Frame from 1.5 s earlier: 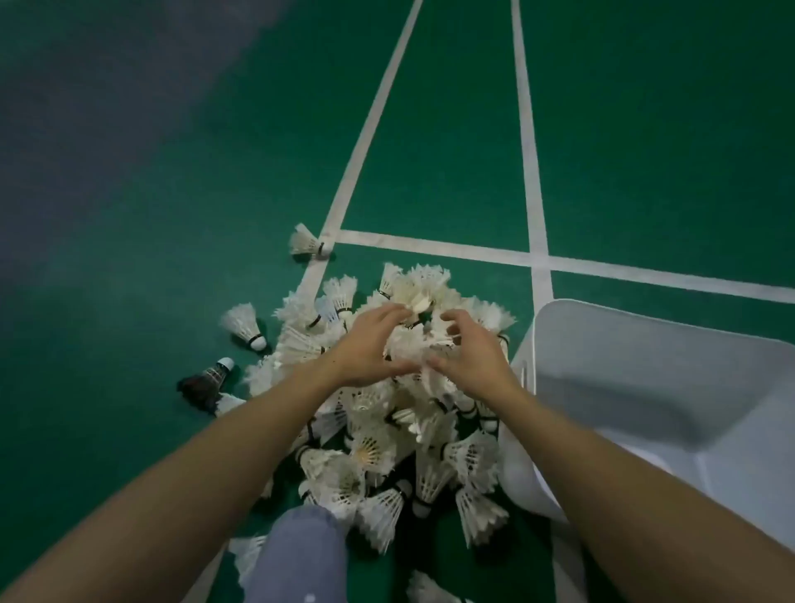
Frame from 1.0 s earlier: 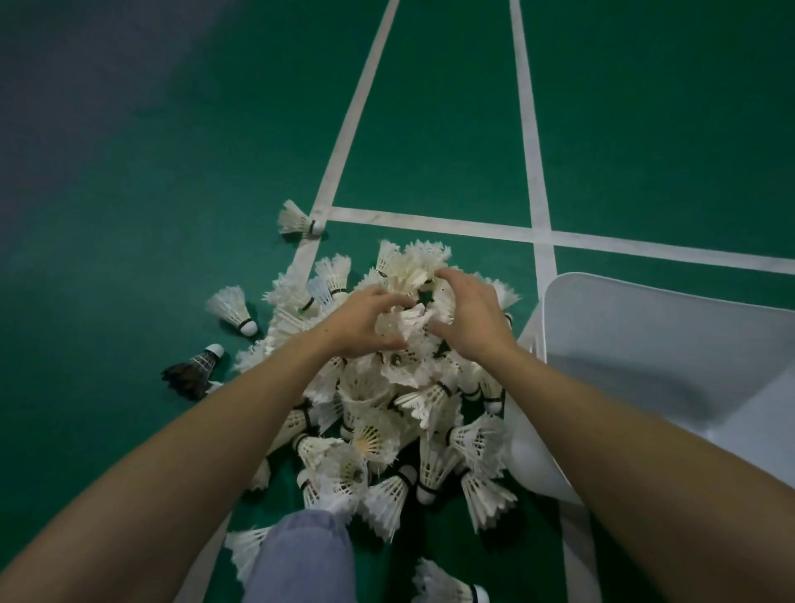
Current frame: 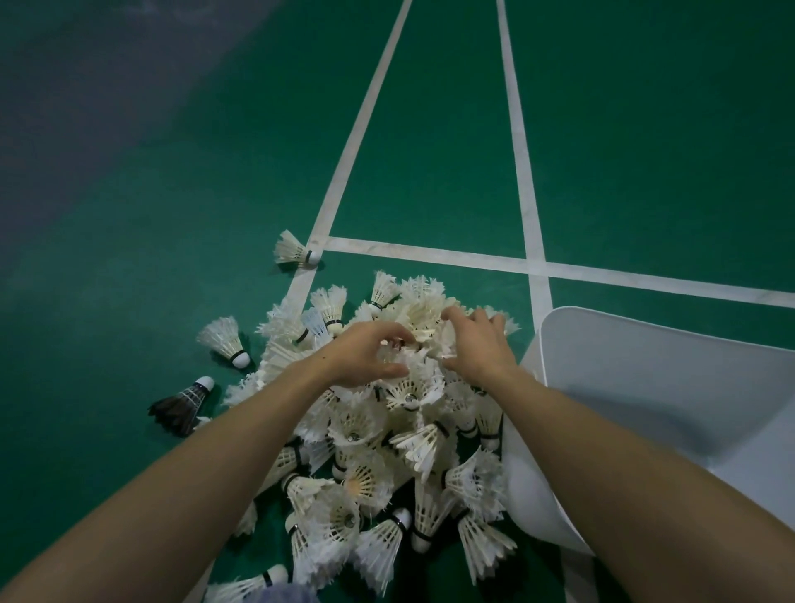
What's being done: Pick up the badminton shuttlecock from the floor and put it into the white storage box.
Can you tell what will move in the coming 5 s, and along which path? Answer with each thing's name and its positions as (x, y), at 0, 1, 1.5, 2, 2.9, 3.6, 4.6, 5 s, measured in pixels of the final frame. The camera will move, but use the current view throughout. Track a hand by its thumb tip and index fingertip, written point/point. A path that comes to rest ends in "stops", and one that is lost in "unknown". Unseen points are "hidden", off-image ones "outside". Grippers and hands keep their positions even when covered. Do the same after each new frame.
white feather shuttlecock: (443, 338) (487, 275) (656, 311) (603, 367) (532, 399) (549, 397) (583, 407) (604, 414)
white feather shuttlecock: (397, 354) (409, 321) (603, 387) (604, 441) (615, 482) (632, 478) (666, 418) (671, 421)
white feather shuttlecock: hidden (382, 307) (504, 324) (507, 395) (496, 453) (511, 445) (549, 410) (563, 480)
left hand: (411, 367)/(418, 339) (401, 314)/(402, 305) (605, 353)/(611, 338) (590, 414)/(607, 401) (602, 453)/(596, 432) (614, 450)/(610, 427) (640, 426)/(603, 397) (604, 426)/(596, 399)
right hand: (443, 355)/(443, 311) (463, 305)/(473, 248) (665, 351)/(696, 284) (621, 399)/(634, 359) (546, 420)/(545, 382) (557, 423)/(563, 373) (648, 453)/(654, 363) (653, 450)/(650, 375)

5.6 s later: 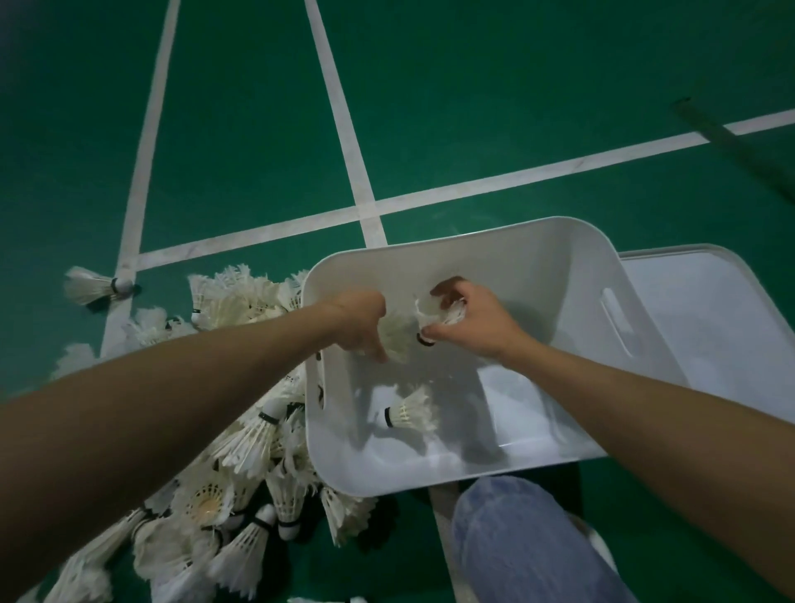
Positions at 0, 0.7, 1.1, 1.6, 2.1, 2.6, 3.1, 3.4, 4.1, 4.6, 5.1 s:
white feather shuttlecock: (394, 336) (394, 332) (389, 330) (397, 336) (397, 335) (398, 336) (398, 336) (398, 336) (395, 336) (396, 334) (368, 346)
white feather shuttlecock: (439, 320) (414, 333) (405, 331) (412, 338) (409, 338) (408, 339) (409, 338) (410, 337) (407, 335) (409, 333) (394, 343)
white feather shuttlecock: (409, 413) (409, 413) (409, 413) (409, 413) (407, 415) (459, 340) (446, 320) (427, 335) (420, 332) (423, 328) (420, 337)
left hand: (391, 356)/(381, 314) (393, 357)/(393, 322) (384, 334)/(390, 298) (395, 345)/(415, 310) (392, 345)/(414, 308) (394, 348)/(415, 307) (394, 346)/(413, 305) (399, 347)/(413, 308) (385, 349)/(394, 347) (395, 346)/(388, 317) (372, 314)/(376, 279)
right hand: (421, 331)/(431, 297) (408, 347)/(430, 316) (401, 349)/(415, 316) (422, 377)/(427, 344) (424, 420)/(414, 389) (477, 340)/(465, 320) (471, 327)/(463, 307) (443, 343)/(432, 324) (425, 347)/(425, 312) (424, 346)/(425, 306) (410, 330)/(409, 280)

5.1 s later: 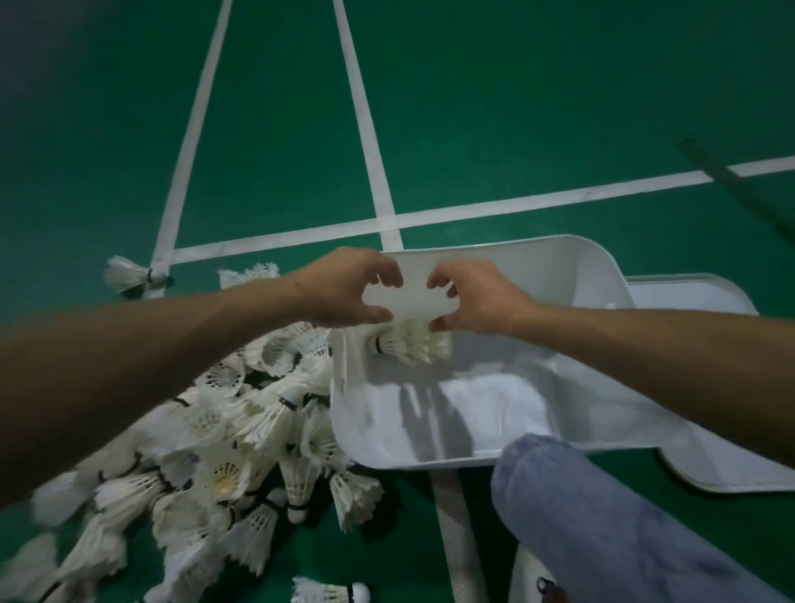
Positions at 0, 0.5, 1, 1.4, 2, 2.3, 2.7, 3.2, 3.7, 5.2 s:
white feather shuttlecock: hidden hidden (215, 304) (215, 304) (204, 317) (211, 321) (208, 330) (179, 295) (205, 280) (512, 315)
white feather shuttlecock: hidden hidden hidden hidden hidden hidden hidden (185, 339) (209, 334) (430, 350)
white feather shuttlecock: hidden (252, 357) (267, 350) (260, 344) (231, 350) (203, 348) (184, 350) (158, 327) (180, 305) (412, 345)
left hand: (395, 311)/(400, 280) (248, 382)/(246, 344) (277, 369)/(267, 327) (247, 342)/(249, 323) (220, 346)/(208, 330) (193, 344)/(189, 324) (166, 345)/(162, 325) (145, 318)/(139, 297) (172, 304)/(171, 265) (426, 333)/(427, 299)
right hand: (426, 330)/(428, 285) (255, 348)/(245, 302) (269, 323)/(262, 289) (260, 325)/(236, 280) (262, 341)/(213, 300) (257, 344)/(231, 300) (252, 352)/(233, 317) (226, 315)/(220, 277) (262, 301)/(256, 260) (515, 339)/(496, 301)

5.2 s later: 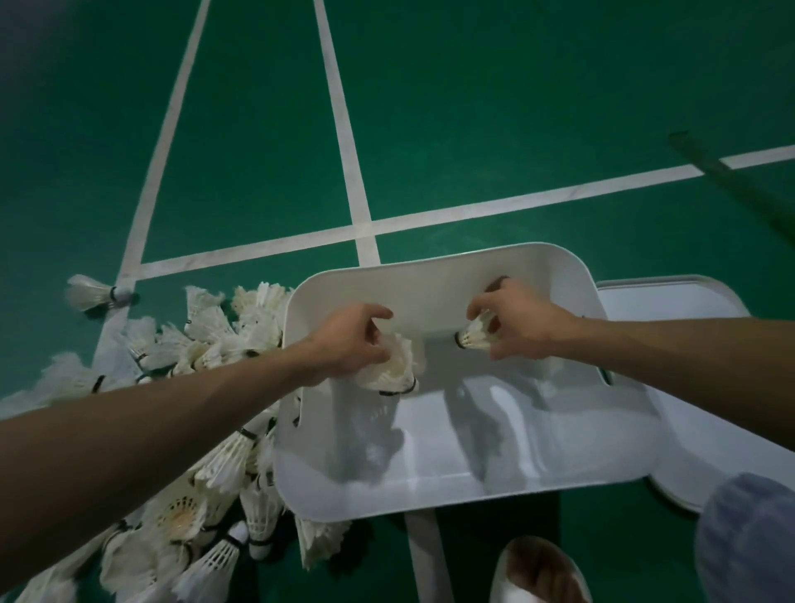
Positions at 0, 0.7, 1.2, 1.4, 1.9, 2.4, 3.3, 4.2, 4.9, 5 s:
white feather shuttlecock: (477, 333) (458, 337) (425, 351) (425, 350) (423, 344) (430, 342) hidden hidden hidden hidden
white feather shuttlecock: (396, 369) (392, 363) (395, 366) (392, 367) (403, 404) (414, 380) (420, 382) (478, 336) stops
white feather shuttlecock: (376, 364) (369, 362) (370, 369) (367, 372) (372, 400) (384, 388) stops
left hand: (390, 352)/(393, 314) (380, 345)/(385, 324) (385, 348)/(394, 330) (383, 349)/(392, 330) (390, 386)/(409, 379) (396, 370)/(403, 371) (394, 373)/(407, 370) (385, 360)/(444, 324) (380, 357)/(438, 331) (381, 357)/(438, 331)
right hand: (488, 354)/(468, 312) (481, 341)/(463, 314) (436, 373)/(427, 332) (423, 376)/(425, 328) (410, 363)/(429, 325) (442, 367)/(431, 324) (425, 383)/(432, 374) (488, 354)/(462, 293) (491, 355)/(481, 322) (490, 351)/(480, 317)

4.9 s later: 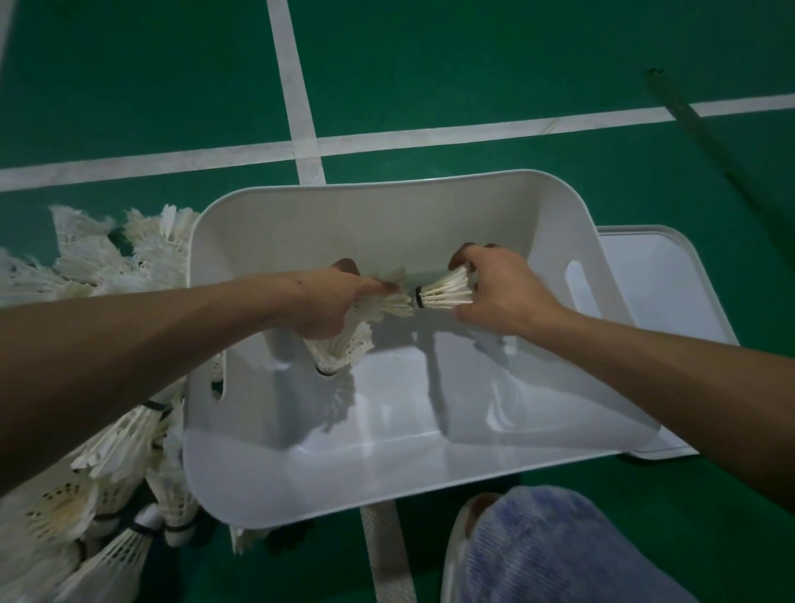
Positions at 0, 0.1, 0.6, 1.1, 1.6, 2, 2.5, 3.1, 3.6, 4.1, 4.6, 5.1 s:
white feather shuttlecock: (443, 292) (439, 289) (404, 298) (408, 295) hidden hidden hidden hidden hidden hidden hidden hidden
white feather shuttlecock: (340, 347) (339, 346) (340, 342) (365, 319) (418, 302) (468, 294) (457, 287) (442, 289) (432, 284) (423, 294) (427, 287) (433, 287)
left hand: (329, 307)/(400, 277) (330, 307)/(400, 278) (332, 307)/(393, 282) (352, 294)/(385, 282) (410, 284)/(409, 281) (384, 323)/(434, 285) (346, 301)/(416, 292) (330, 339)/(411, 289) (345, 306)/(415, 283) (336, 317)/(402, 274) (324, 325)/(394, 270) (343, 296)/(399, 267)
right hand: (459, 306)/(448, 267) (458, 302)/(447, 262) (418, 314)/(410, 264) (414, 323)/(414, 264) (417, 356)/(402, 252) (464, 314)/(446, 263) (451, 298)/(450, 259) (442, 301)/(444, 269) (433, 301)/(422, 264) (416, 315)/(412, 270) (434, 301)/(433, 256) (429, 308)/(431, 263)

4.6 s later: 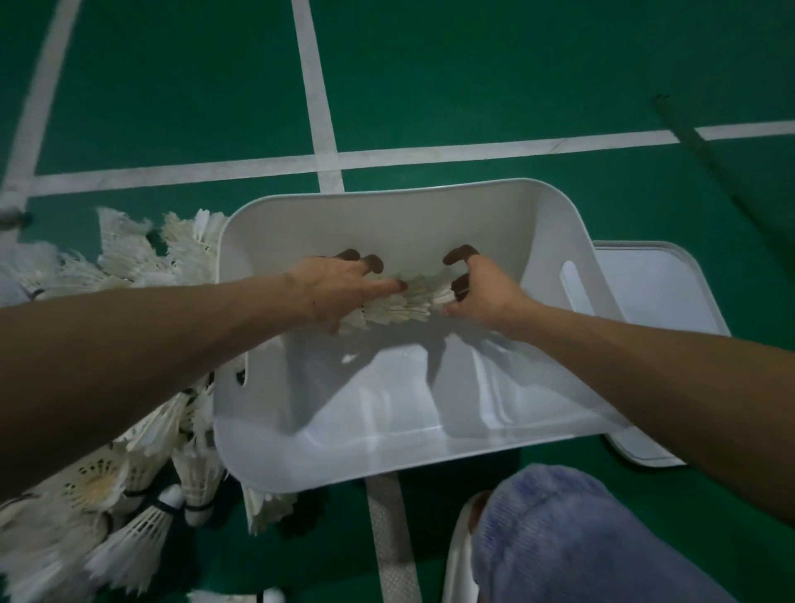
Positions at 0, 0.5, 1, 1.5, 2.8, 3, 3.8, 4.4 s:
white feather shuttlecock: hidden hidden hidden hidden (163, 278) (144, 250) (144, 217) (276, 142)
bunch of white shuttlecocks: hidden hidden hidden hidden (127, 323) (113, 321) (87, 303) (139, 212)
left hand: (339, 324)/(407, 275) (357, 297)/(412, 272) (342, 315)/(403, 279) (355, 302)/(389, 240) (131, 349)/(131, 263) (99, 331)/(114, 263) (97, 305)/(98, 260) (157, 224)/(159, 130)
right hand: (444, 306)/(443, 263) (439, 313)/(441, 270) (436, 314)/(446, 259) (433, 299)/(437, 246) (174, 315)/(122, 262) (151, 290)/(101, 227) (127, 263)/(100, 199) (258, 189)/(252, 112)

